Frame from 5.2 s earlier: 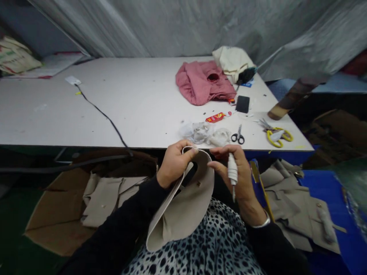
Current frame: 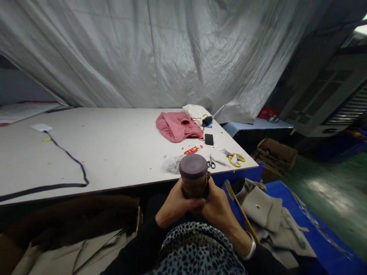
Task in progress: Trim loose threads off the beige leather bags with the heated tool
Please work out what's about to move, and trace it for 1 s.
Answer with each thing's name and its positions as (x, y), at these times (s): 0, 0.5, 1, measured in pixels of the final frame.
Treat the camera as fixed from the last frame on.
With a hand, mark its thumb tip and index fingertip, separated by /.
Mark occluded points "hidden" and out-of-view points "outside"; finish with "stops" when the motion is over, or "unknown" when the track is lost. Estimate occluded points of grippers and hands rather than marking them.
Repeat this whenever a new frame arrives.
tall brown drink bottle: (194, 183) (183, 192) (184, 197)
round purple bottle lid: (193, 166) (182, 175) (186, 184)
left hand: (205, 202)/(199, 177) (197, 206)/(185, 186) (195, 206)/(186, 188)
right hand: (195, 201)/(197, 178) (209, 189)/(207, 167) (174, 194)/(179, 173)

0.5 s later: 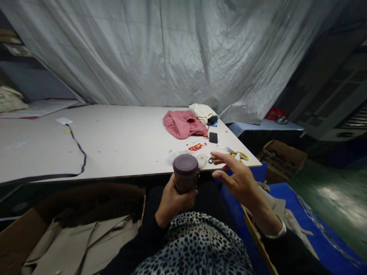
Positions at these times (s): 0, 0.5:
right hand: (208, 174)/(207, 157) (177, 177)/(182, 161)

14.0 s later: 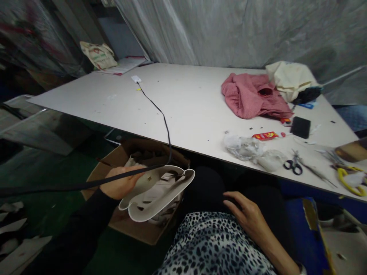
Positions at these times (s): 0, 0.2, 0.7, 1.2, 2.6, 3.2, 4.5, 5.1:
beige leather bag: (156, 192) (179, 216) (218, 224) (226, 230) (259, 197) (257, 197) (242, 201) (235, 206)
white pen-shaped heated tool: (313, 168) (313, 168) (313, 168) (313, 168) (315, 163) (333, 164) (316, 179) (303, 172)
left hand: (142, 174)/(145, 173) (163, 183)/(167, 180) (214, 182)/(207, 179) (222, 199)/(210, 206) (268, 191)/(262, 198) (265, 185)/(261, 192) (257, 183)/(254, 188) (258, 185)/(257, 189)
right hand: (225, 202)/(223, 196) (230, 200)/(234, 172) (240, 210)/(248, 200) (267, 206)/(266, 205) (326, 161)/(321, 161) (333, 158)/(336, 154) (297, 166)/(291, 165) (287, 161)/(282, 163)

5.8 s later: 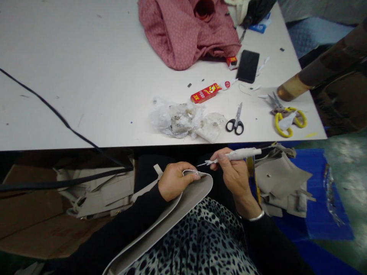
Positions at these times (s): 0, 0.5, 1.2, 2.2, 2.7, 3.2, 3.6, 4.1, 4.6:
beige leather bag: (163, 220) (165, 221) (168, 214) (161, 216) (160, 217) (160, 219) (159, 223) (158, 231) (142, 252)
white pen-shaped heated tool: (236, 154) (230, 162) (233, 149) (230, 152) (223, 156) (218, 158) (219, 166) (245, 194) (253, 226)
left hand: (199, 176)/(199, 175) (199, 176)/(199, 176) (196, 176)/(194, 178) (191, 171)/(188, 171) (191, 173)/(189, 172) (192, 174)/(189, 173) (192, 177)/(190, 177) (194, 184)/(192, 182) (170, 179)/(167, 174)
right hand: (220, 152)/(212, 160) (212, 161)/(207, 170) (218, 144)/(209, 156) (213, 141)/(214, 141) (203, 156)/(201, 166) (200, 160)/(197, 167) (199, 167)/(197, 174) (231, 177)/(221, 168) (239, 202)/(231, 198)

